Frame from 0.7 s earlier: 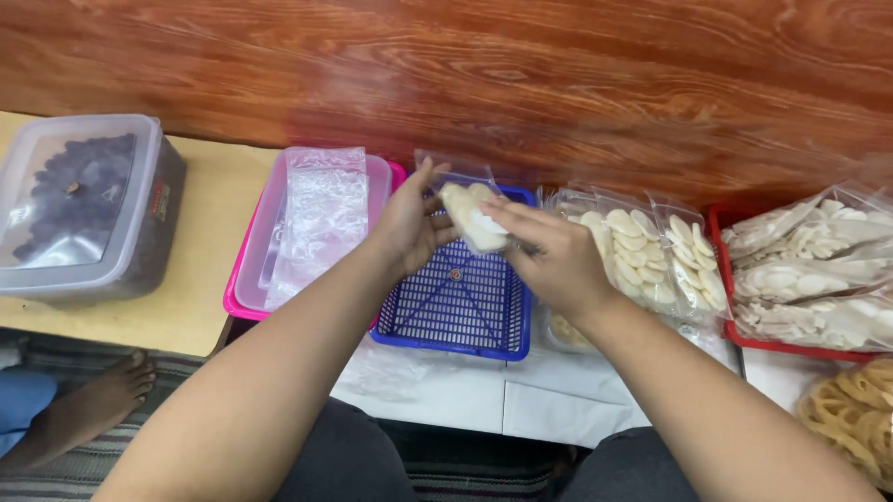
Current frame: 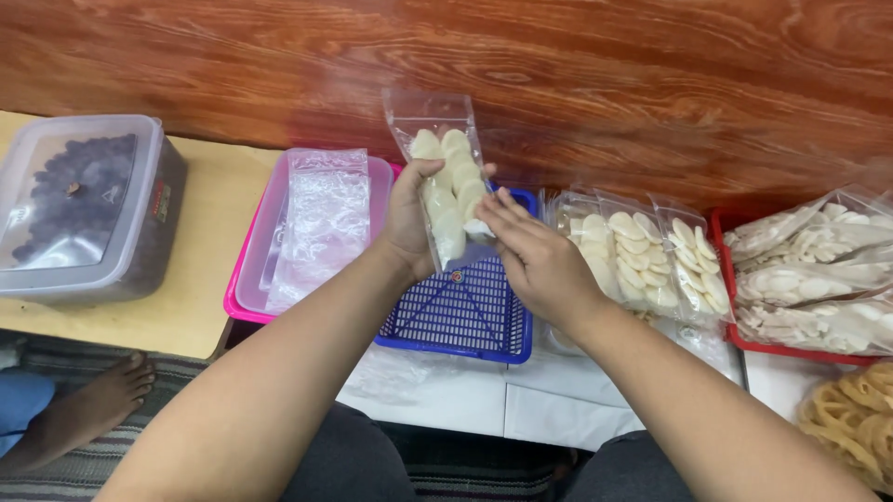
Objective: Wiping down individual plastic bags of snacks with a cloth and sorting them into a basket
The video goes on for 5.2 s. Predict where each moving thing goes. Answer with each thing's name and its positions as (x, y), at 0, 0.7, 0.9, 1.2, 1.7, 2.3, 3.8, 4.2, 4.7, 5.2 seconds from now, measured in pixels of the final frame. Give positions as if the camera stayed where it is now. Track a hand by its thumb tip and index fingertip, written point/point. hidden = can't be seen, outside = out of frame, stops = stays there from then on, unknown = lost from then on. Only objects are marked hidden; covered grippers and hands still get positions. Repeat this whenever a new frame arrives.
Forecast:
clear plastic bag of pale oval chips: (445, 181) (487, 222) (493, 229) (492, 227) (486, 228) (483, 246) (464, 217) (491, 227) (476, 225) (496, 205)
left hand: (437, 159)/(472, 154) (485, 248)/(504, 159) (491, 251)/(508, 173) (491, 254)/(510, 196) (485, 237)/(504, 225) (505, 236)/(511, 223) (406, 138)/(462, 139) (457, 155)/(511, 168) (440, 160)/(473, 151) (475, 164)/(445, 151)
right hand: (498, 234)/(473, 209) (499, 240)/(496, 197) (511, 217)/(514, 169) (485, 241)/(482, 188) (481, 246)/(472, 195) (507, 216)/(490, 198) (460, 303)/(499, 196) (431, 316)/(473, 182) (425, 310)/(488, 195) (509, 227)/(510, 194)

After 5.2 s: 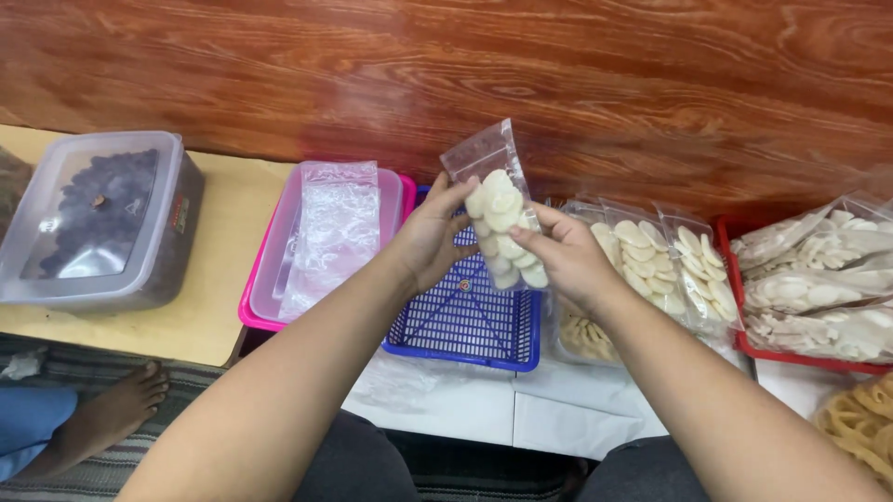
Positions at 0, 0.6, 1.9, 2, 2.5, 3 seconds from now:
clear plastic bag of pale oval chips: (500, 212) (495, 236) (474, 214) (478, 214) (470, 220) (471, 207)
left hand: (478, 172)/(450, 160) (503, 192)/(514, 201) (429, 165)/(448, 161) (430, 167)/(450, 165) (421, 175)/(443, 174) (420, 169)/(441, 150)
right hand: (512, 233)/(513, 201) (500, 241)/(504, 202) (429, 336)/(470, 252) (427, 334)/(470, 251) (427, 346)/(462, 262) (440, 320)/(480, 240)

